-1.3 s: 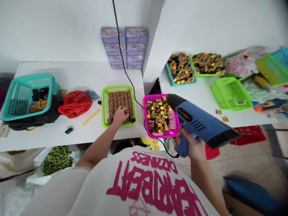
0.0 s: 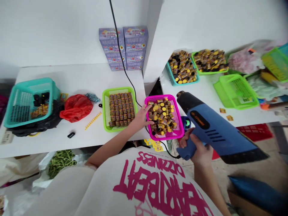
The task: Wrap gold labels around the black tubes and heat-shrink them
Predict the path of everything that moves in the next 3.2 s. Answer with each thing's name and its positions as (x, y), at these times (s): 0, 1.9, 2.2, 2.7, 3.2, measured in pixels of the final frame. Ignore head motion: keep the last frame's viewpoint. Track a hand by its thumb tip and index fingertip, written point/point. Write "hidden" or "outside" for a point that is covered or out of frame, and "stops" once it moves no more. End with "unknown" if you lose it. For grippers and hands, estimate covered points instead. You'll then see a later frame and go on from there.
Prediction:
blue heat gun: (211, 129) (142, 104) (136, 96) (131, 85) (133, 97)
left hand: (147, 120)/(147, 108) (101, 129)/(94, 135) (101, 130)/(91, 144) stops
right hand: (189, 134)/(189, 132) (140, 115)/(144, 117) (136, 106)/(140, 107) (130, 92)/(132, 94) (133, 106)/(137, 107)

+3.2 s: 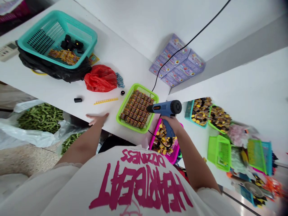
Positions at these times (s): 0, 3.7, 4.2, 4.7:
blue heat gun: (166, 110) (142, 108) (144, 101) (156, 131)
right hand: (160, 117)/(163, 120) (140, 118)/(144, 120) (140, 111)/(143, 114) (152, 140)/(156, 143)

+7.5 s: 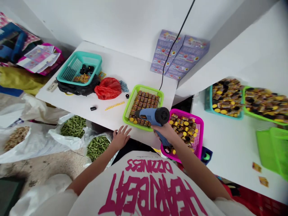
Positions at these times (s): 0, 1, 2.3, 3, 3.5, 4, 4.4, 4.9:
blue heat gun: (153, 116) (162, 110) (159, 105) (186, 111) (157, 106) (166, 107) (176, 105) (145, 97)
left hand: (129, 135)/(131, 129) (114, 122)/(117, 117) unknown
right hand: (152, 126)/(155, 128) (160, 119)/(165, 123) (157, 114)/(162, 116) (180, 121)/(184, 126) (154, 115)/(160, 118) (163, 117)/(168, 121) (170, 114)/(174, 119) (143, 107)/(146, 108)

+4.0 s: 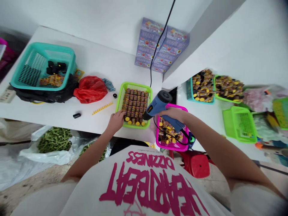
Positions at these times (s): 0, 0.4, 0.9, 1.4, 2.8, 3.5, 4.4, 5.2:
blue heat gun: (158, 106) (168, 102) (137, 98) (163, 104) (169, 105) hidden (159, 111) (185, 113)
left hand: (122, 118)/(125, 112) (130, 126)/(130, 121) (105, 132)/(101, 127) (121, 117)/(124, 113) (135, 121)/(137, 117) (101, 122)/(101, 113) (90, 117)/(91, 108) (130, 120)/(133, 117)
right hand: (157, 115)/(162, 119) (163, 112)/(167, 116) (136, 108)/(139, 109) (159, 114)/(163, 117) (164, 115)/(168, 120) unknown

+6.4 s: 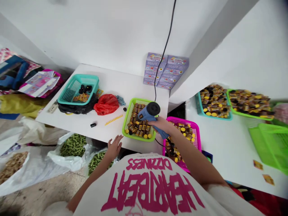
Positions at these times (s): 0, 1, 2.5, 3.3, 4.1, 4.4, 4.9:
blue heat gun: (149, 113) (182, 117) (190, 116) (161, 122) (151, 113) (147, 109) (149, 112)
left hand: (120, 143)/(124, 137) (147, 122)/(145, 118) (152, 137)/(152, 136) (117, 128)/(120, 125) (135, 125)/(136, 124) (119, 132)/(120, 129) (109, 122)/(108, 118)
right hand: (149, 123)/(153, 126) (175, 126)/(178, 132) (181, 124)/(185, 131) (162, 133)/(165, 135) unknown

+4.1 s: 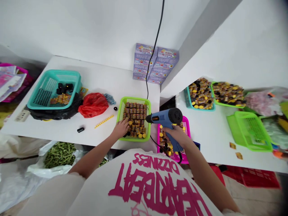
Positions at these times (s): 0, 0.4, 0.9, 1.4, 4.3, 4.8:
blue heat gun: (144, 113) (140, 108) (142, 112) (180, 113) (162, 120) (161, 124)
left hand: (129, 126)/(129, 124) (111, 135)/(112, 131) (98, 126)/(97, 121) (140, 115)/(139, 110) unknown

